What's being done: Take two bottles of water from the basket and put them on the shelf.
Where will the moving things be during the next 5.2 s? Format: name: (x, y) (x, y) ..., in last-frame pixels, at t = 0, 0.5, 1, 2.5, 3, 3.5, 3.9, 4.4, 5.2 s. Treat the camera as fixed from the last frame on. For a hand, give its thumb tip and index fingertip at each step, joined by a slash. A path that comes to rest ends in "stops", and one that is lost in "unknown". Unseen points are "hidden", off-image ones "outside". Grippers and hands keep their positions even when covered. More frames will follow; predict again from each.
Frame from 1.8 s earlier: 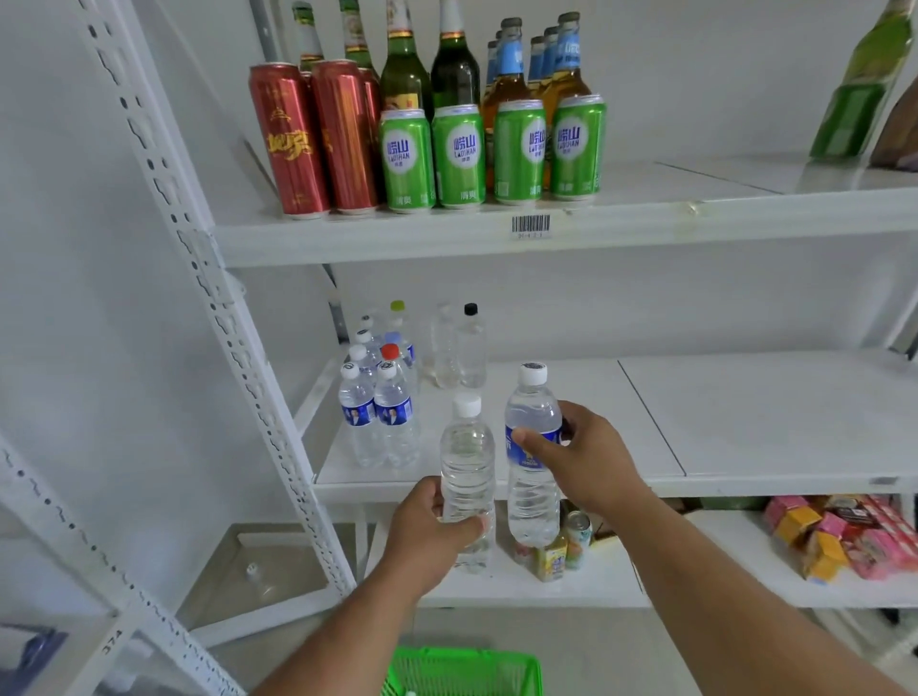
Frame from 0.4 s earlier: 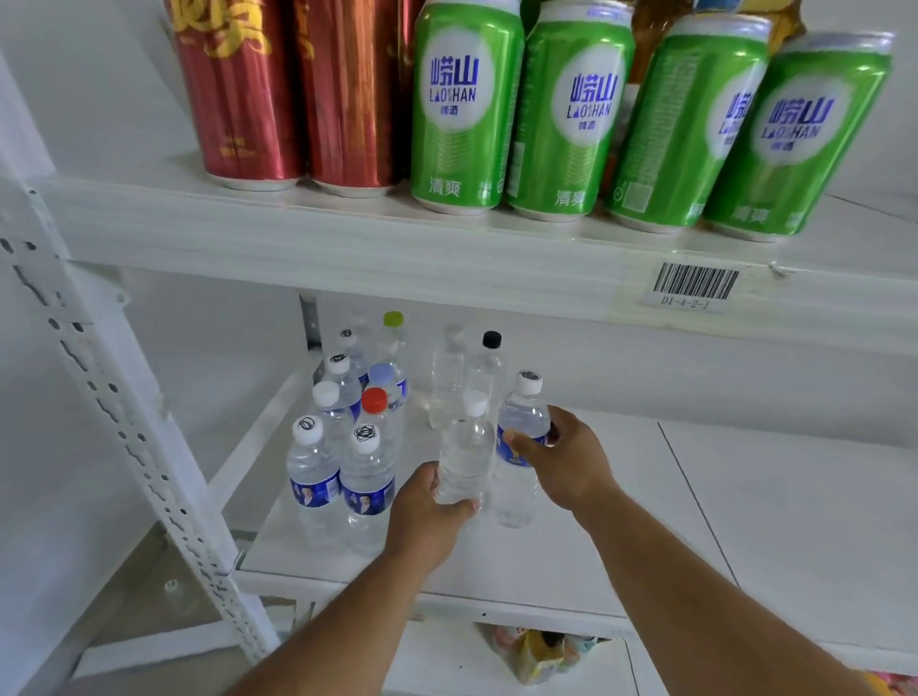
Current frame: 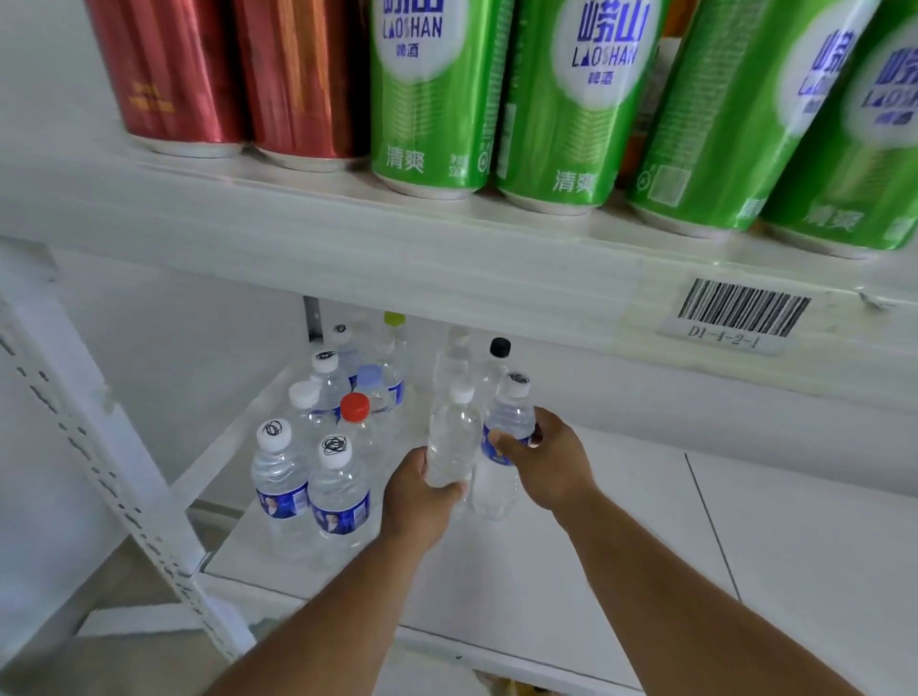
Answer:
clear unlabeled water bottle: (452, 442) (445, 416) stops
blue-label water bottle: (503, 445) (491, 427) (492, 425) stops
left hand: (466, 483)/(450, 456) (459, 446)/(441, 428) (459, 446)/(434, 420) (408, 652)/(423, 581) outside outside outside outside outside
right hand: (496, 434)/(504, 424) (482, 424)/(495, 408) (481, 451)/(499, 437) (450, 645)/(489, 569) outside outside outside outside outside

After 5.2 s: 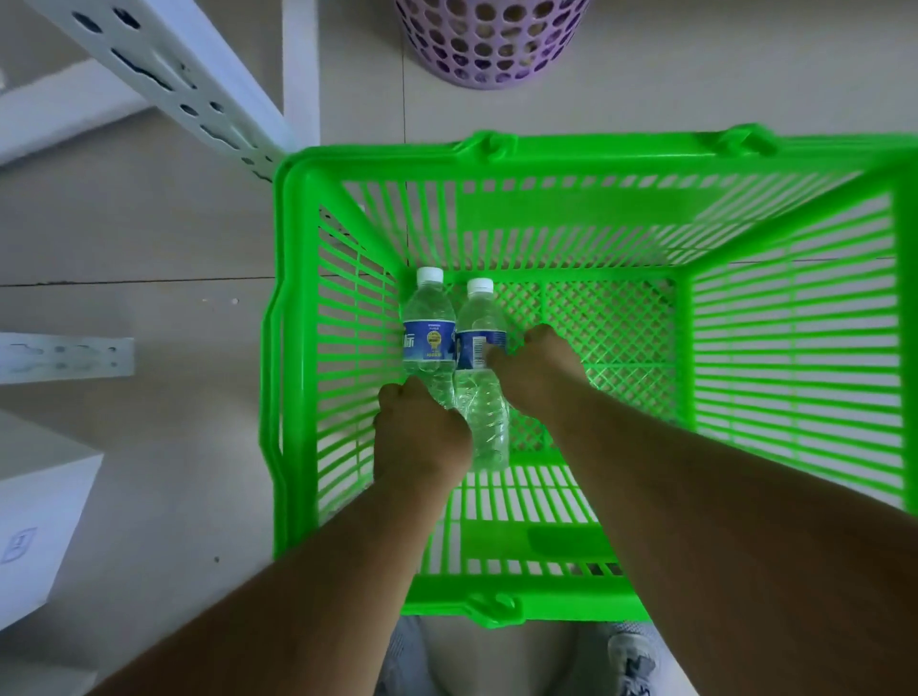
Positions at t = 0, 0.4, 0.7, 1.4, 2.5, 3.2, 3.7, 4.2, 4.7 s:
blue-label water bottle: (429, 344) (447, 356) (451, 357) hidden hidden hidden hidden hidden hidden
blue-label water bottle: (482, 370) (504, 373) (507, 372) hidden hidden hidden hidden hidden hidden
left hand: (447, 411)/(421, 389) (465, 389)/(438, 382) (481, 389)/(445, 379) unknown
right hand: (488, 342)/(528, 338) (480, 334)/(517, 345) (480, 330)/(511, 356) unknown

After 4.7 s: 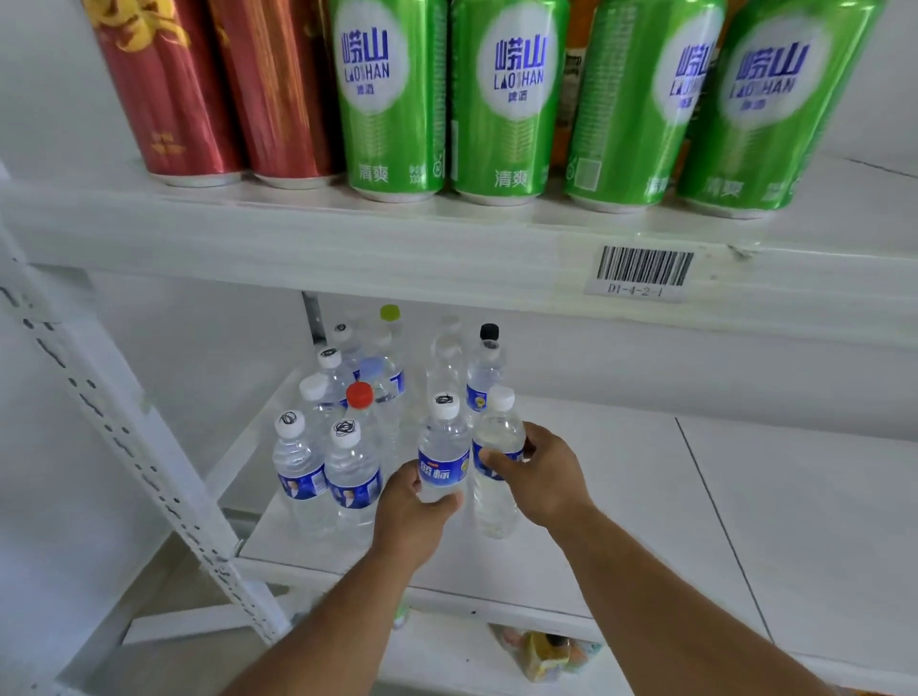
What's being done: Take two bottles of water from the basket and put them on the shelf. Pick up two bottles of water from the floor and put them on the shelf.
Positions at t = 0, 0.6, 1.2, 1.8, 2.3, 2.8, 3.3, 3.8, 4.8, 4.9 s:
blue-label water bottle: (443, 459) (442, 422) stops
blue-label water bottle: (498, 459) (485, 420) stops
left hand: (460, 494)/(435, 462) (462, 451)/(440, 427) (458, 449)/(432, 423) (474, 518)/(457, 470) outside/(584, 633) outside outside outside outside outside
right hand: (485, 454)/(492, 439) (473, 432)/(484, 418) (476, 450)/(494, 436) (494, 498)/(513, 482) outside/(662, 672) outside outside outside outside outside

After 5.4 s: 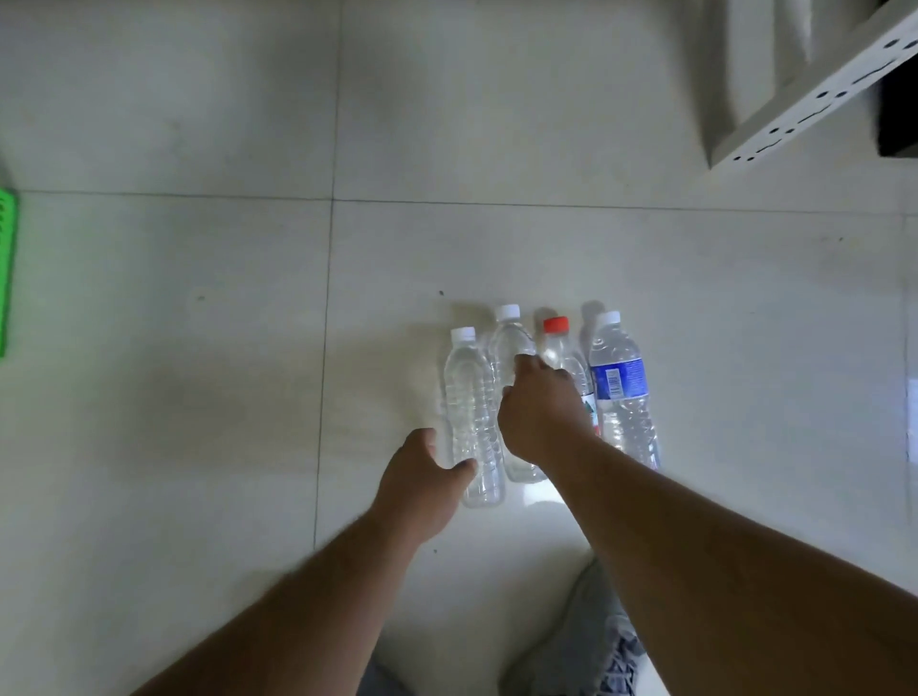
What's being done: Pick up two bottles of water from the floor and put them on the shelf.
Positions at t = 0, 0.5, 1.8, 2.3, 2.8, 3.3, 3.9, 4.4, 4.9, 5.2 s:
clear unlabeled water bottle: (472, 416) (424, 420) hidden hidden hidden hidden hidden hidden hidden hidden
clear unlabeled water bottle: (515, 380) (476, 406) hidden hidden hidden hidden hidden hidden hidden hidden
left hand: (472, 456)/(431, 425) (455, 436)/(410, 431) unknown
right hand: (518, 398)/(520, 376) (443, 371)/(485, 370) unknown

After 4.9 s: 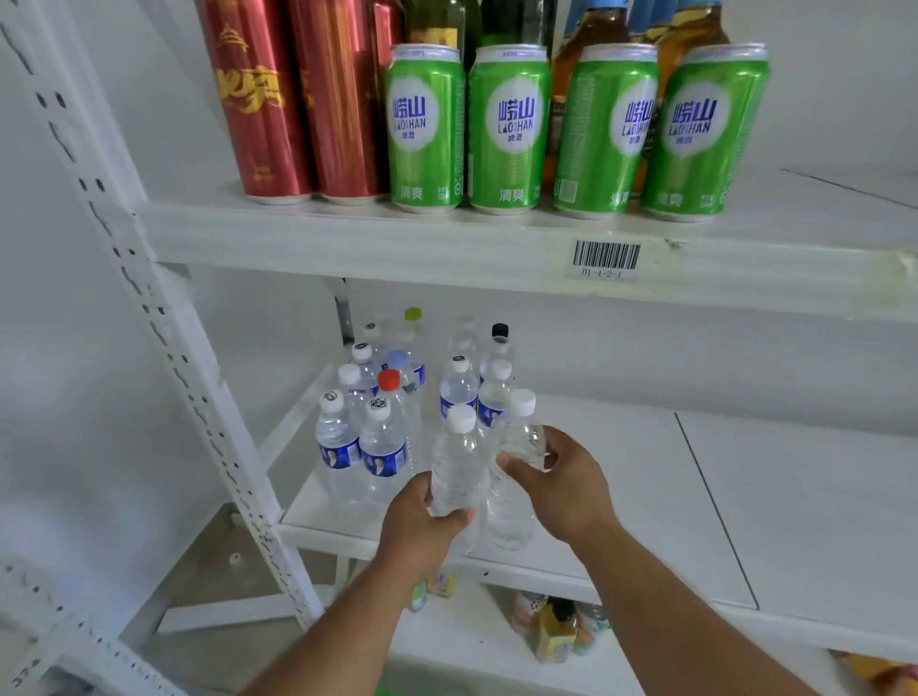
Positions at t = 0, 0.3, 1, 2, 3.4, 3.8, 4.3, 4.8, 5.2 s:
clear unlabeled water bottle: (458, 476) (455, 454) (455, 445) (461, 430) stops
clear unlabeled water bottle: (515, 469) (505, 446) (498, 436) (497, 438) hidden hidden hidden hidden hidden
left hand: (472, 507)/(456, 480) (472, 475)/(454, 452) (473, 464)/(453, 438) (469, 505)/(447, 463) outside outside outside outside outside
right hand: (504, 455)/(514, 443) (494, 439)/(504, 430) (490, 448)/(503, 424) (501, 483)/(528, 468) outside unknown

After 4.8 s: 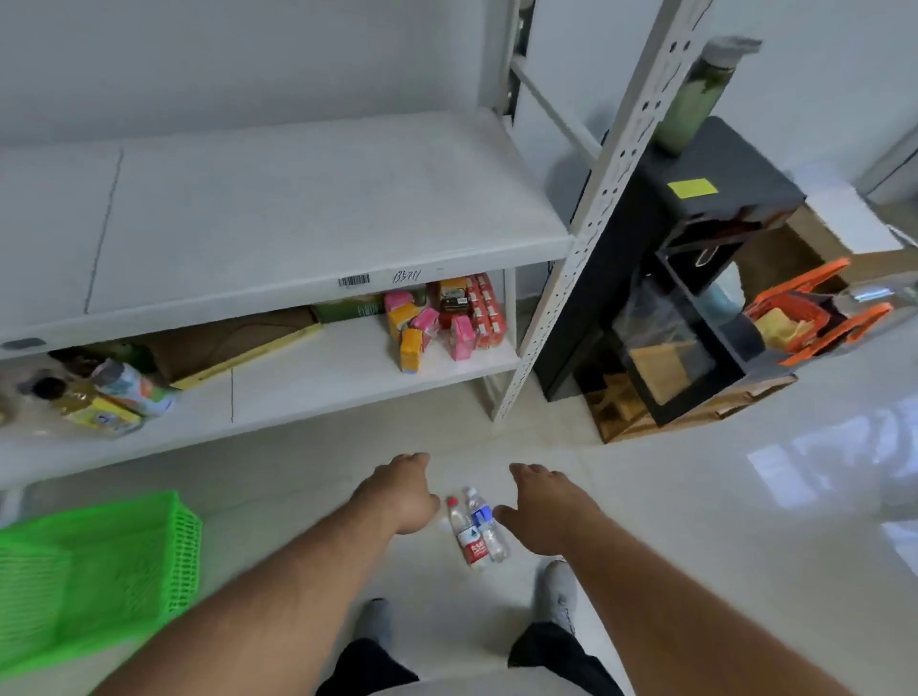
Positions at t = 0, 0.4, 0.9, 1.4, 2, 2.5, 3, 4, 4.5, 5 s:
red-capped red-label water bottle: (468, 532) (468, 532) (468, 532) (468, 532) (467, 535) (452, 528) (370, 528) outside outside outside
blue-label water bottle: (486, 524) (486, 524) (486, 524) (486, 524) (485, 524) (474, 499) (415, 448) outside outside outside
left hand: (439, 496)/(425, 448) (487, 510)/(452, 482) (464, 532)/(435, 527) (473, 542)/(450, 547) (480, 539)/(468, 540) (470, 536)/(454, 529) (416, 559)/(377, 534) outside outside outside
right hand: (494, 501)/(512, 467) (551, 481)/(556, 453) (505, 495)/(515, 477) (483, 509)/(495, 499) (471, 513)/(482, 517) (462, 490)/(465, 486) (398, 447)/(394, 428) outside outside outside

